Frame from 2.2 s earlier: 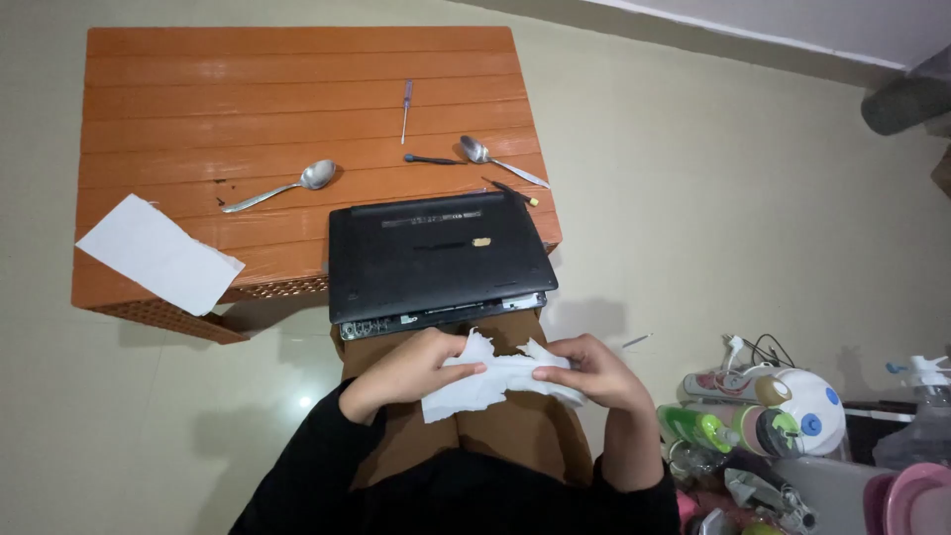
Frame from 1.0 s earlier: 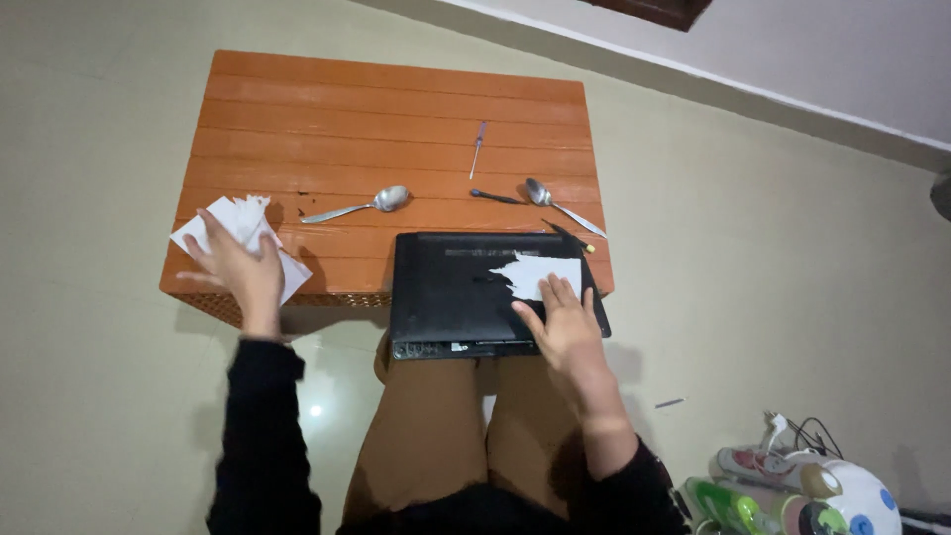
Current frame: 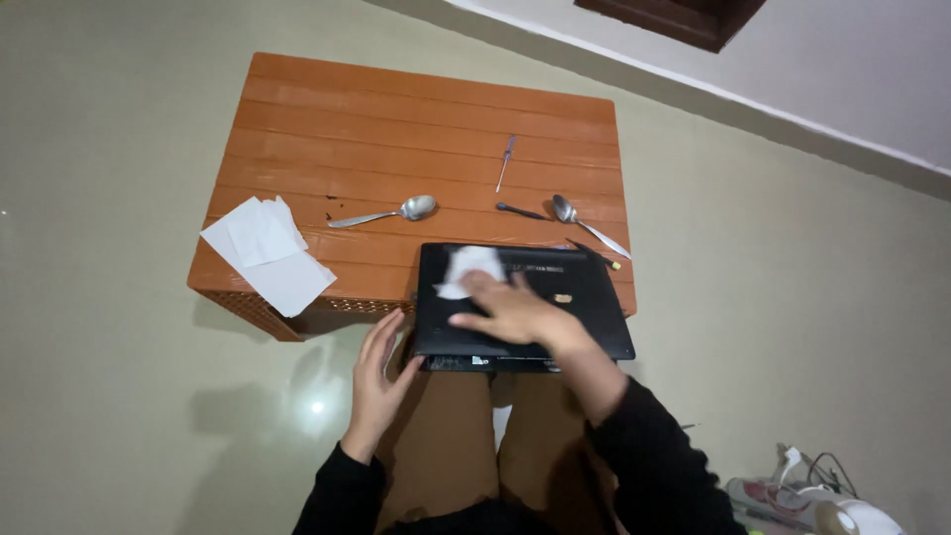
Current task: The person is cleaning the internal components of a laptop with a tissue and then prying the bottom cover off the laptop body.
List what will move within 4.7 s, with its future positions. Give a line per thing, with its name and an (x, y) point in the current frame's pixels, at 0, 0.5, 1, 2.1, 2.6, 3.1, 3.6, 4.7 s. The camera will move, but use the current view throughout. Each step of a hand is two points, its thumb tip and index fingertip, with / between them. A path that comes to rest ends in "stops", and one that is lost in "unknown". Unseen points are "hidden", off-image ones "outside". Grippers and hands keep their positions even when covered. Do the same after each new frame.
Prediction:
black laptop: (520, 305) (525, 299) (521, 299) (528, 392) (533, 408) (545, 406) (528, 412) (528, 402)
white tissue piece: (471, 272) (485, 298) (619, 364) (668, 410) (676, 412) (686, 399) (734, 418) (512, 422)
left hand: (421, 356)/(402, 311) (412, 324)/(416, 321) (445, 364)/(419, 304) (422, 471)/(406, 398) (426, 480)/(374, 429) (456, 486)/(417, 429) (449, 497)/(427, 462) (440, 497)/(431, 448)
right hand: (448, 316)/(461, 284) (493, 358)/(494, 305) (624, 371)/(624, 350) (674, 425)/(668, 417) (689, 449)/(682, 422) (692, 438)/(689, 407) (779, 426)/(786, 389) (542, 425)/(527, 392)

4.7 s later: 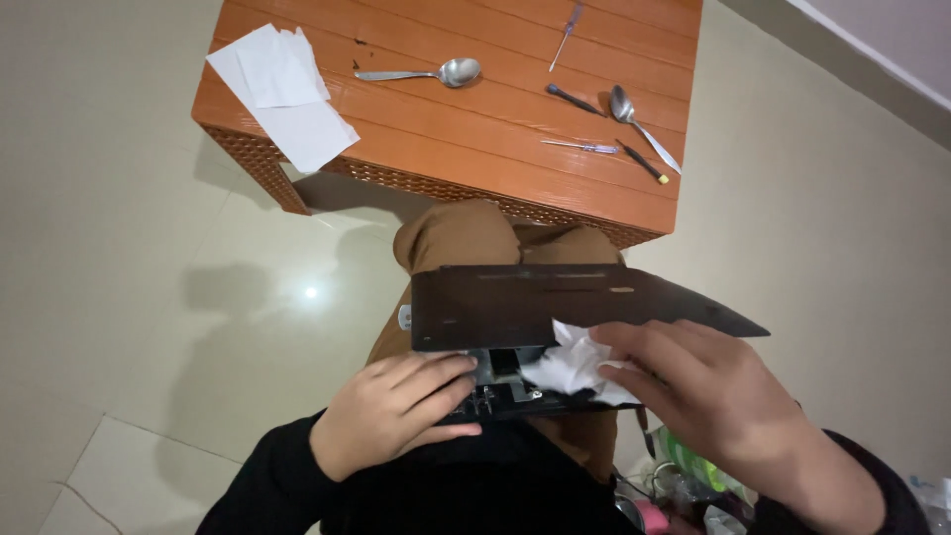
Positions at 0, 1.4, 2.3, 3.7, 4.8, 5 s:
white tissue piece: (576, 366) (523, 382) (541, 381) (538, 366) (547, 395) (558, 408)
purple-handled screwdriver: (582, 146) (582, 146) (582, 146) (582, 146) (853, 458) (687, 448)
left hand: (476, 428)/(469, 376) (484, 424)/(503, 365) (484, 428)/(516, 383) (478, 397)/(503, 378) (482, 428)/(513, 391) (498, 432)/(524, 399)
right hand: (612, 373)/(601, 335) (542, 430)/(535, 390) (625, 401)/(588, 352) (638, 159)/(636, 152) (871, 417)/(890, 427) (695, 448)/(749, 445)

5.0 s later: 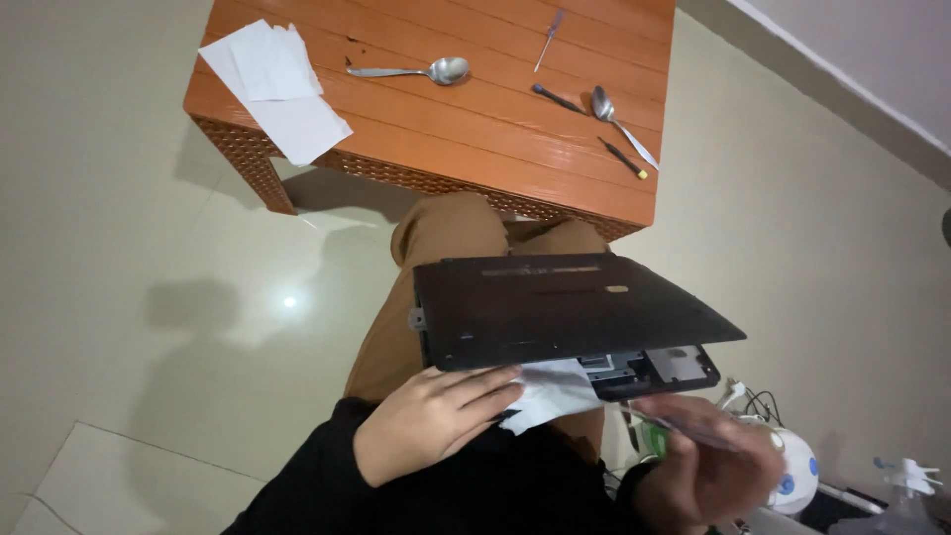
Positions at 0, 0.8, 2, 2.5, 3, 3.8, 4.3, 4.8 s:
white tissue piece: (550, 392) (527, 376) (511, 367) (486, 356) (493, 364) (471, 357) (491, 346) (480, 347)
purple-handled screwdriver: (676, 425) (590, 391) (581, 385) (543, 370) (530, 368) (506, 355) (526, 354) (549, 380)
left hand: (491, 416)/(516, 384) (488, 404)/(467, 371) (496, 398)/(448, 351) (499, 393)/(458, 343) (493, 402)/(449, 356) (492, 395)/(445, 347) stops
right hand: (680, 429)/(731, 424) (623, 410)/(647, 422) (629, 407)/(655, 409) (576, 392)/(598, 378) (545, 388)/(550, 379) (524, 379)/(531, 363) (549, 380)/(554, 373) (560, 410)/(562, 399)

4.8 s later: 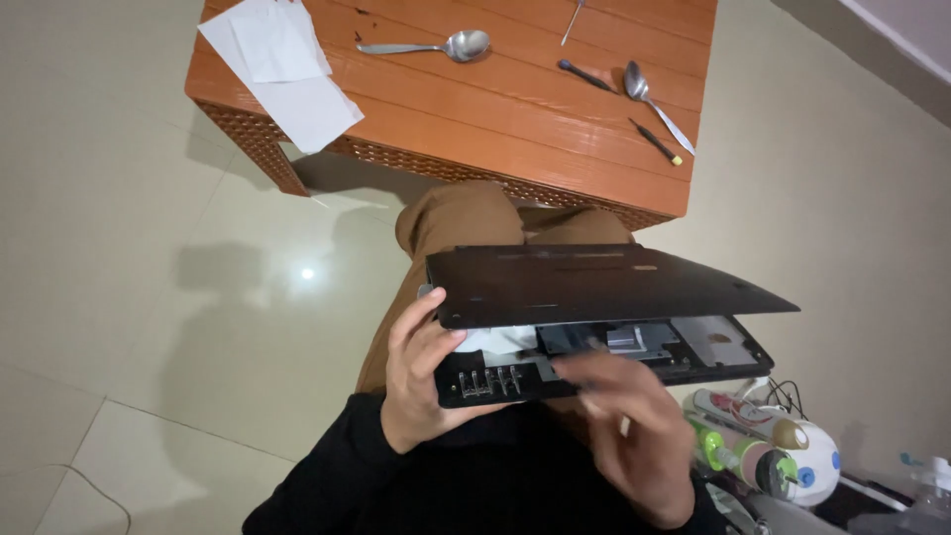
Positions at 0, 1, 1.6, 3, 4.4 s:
white tissue piece: (498, 340) (505, 339) (488, 344) hidden (652, 367)
purple-handled screwdriver: (572, 379) (635, 164) (625, 174) stops
left hand: (516, 387)/(462, 334) (527, 390)/(470, 324) (513, 401)/(444, 329) (518, 395)/(446, 326) (504, 394)/(439, 340)
right hand: (582, 407)/(586, 399) (653, 177)/(660, 175) (547, 516)/(497, 395) (534, 377)/(527, 330) (766, 427)/(716, 404)

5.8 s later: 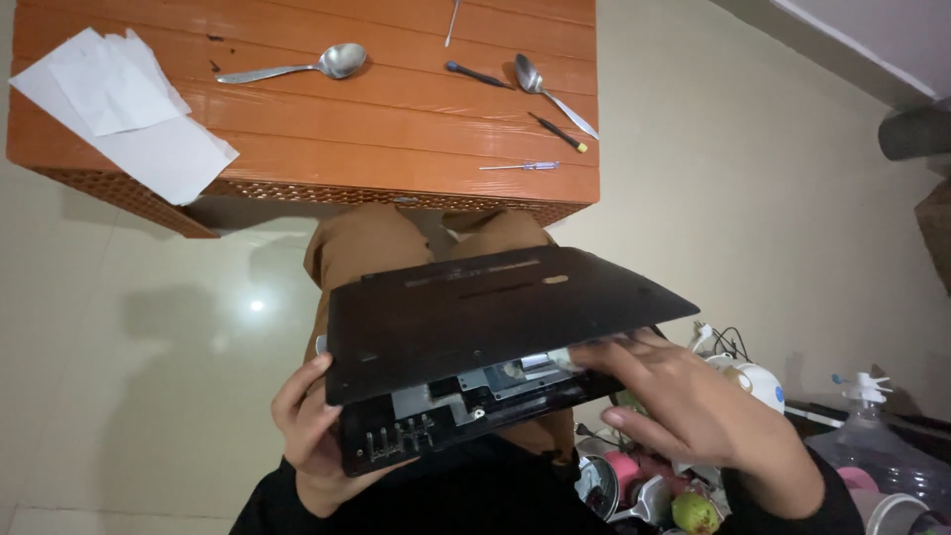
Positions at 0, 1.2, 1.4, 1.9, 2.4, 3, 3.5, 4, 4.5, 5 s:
white tissue piece: (562, 358) (552, 347) (496, 377) (536, 388) (608, 374) (692, 365) (620, 378) (484, 384) (557, 369) (596, 368)
left hand: (416, 440)/(340, 403) (424, 439)/(342, 395) (423, 435)/(344, 400) (425, 436)/(343, 400) (430, 430)/(325, 381) (430, 427)/(348, 374) (426, 428)/(349, 381) stops
right hand: (608, 415)/(580, 359) (492, 425)/(478, 357) (530, 439)/(505, 363) (598, 415)/(530, 369) (636, 364)/(638, 346) (724, 386)/(745, 366) (643, 407)/(620, 387) (523, 421)/(498, 393) (597, 404)/(560, 370) (632, 414)/(608, 371)

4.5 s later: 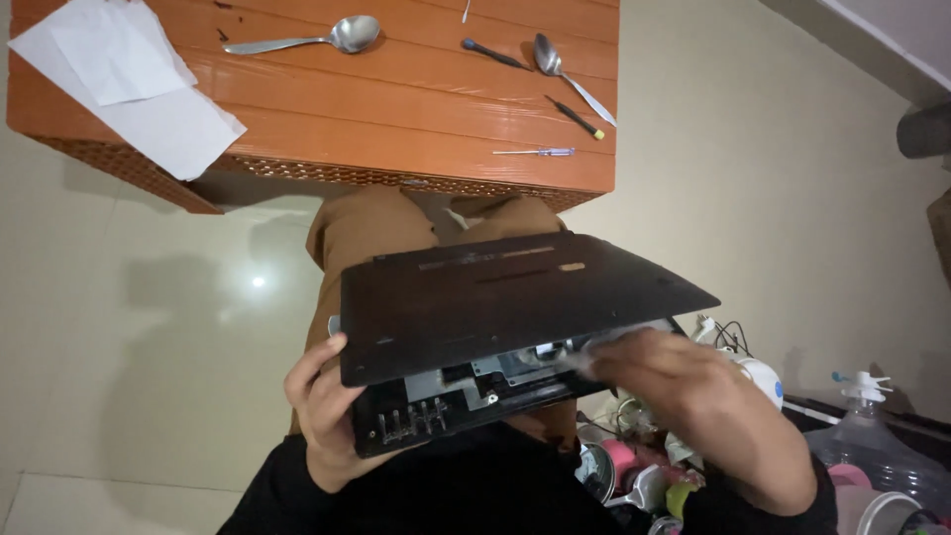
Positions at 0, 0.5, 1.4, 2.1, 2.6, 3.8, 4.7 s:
black laptop: (516, 331) (516, 337) (519, 343) (533, 352) (573, 342) (564, 325) (573, 331)
white tissue piece: (580, 360) (619, 360) (701, 321) (733, 312) (771, 291) (710, 337) (676, 341)
left hand: (435, 414)/(368, 371) (441, 413)/(365, 367) (431, 402)/(444, 397) (539, 398)/(572, 390) (552, 388)/(584, 356) (541, 385)/(577, 348) (569, 398)/(592, 357)
right hand: (620, 396)/(583, 361) (655, 407)/(632, 363) (727, 321)/(718, 312) (735, 327)/(759, 311) (795, 308)/(799, 289) (811, 346)/(719, 344) (842, 340)/(680, 342)

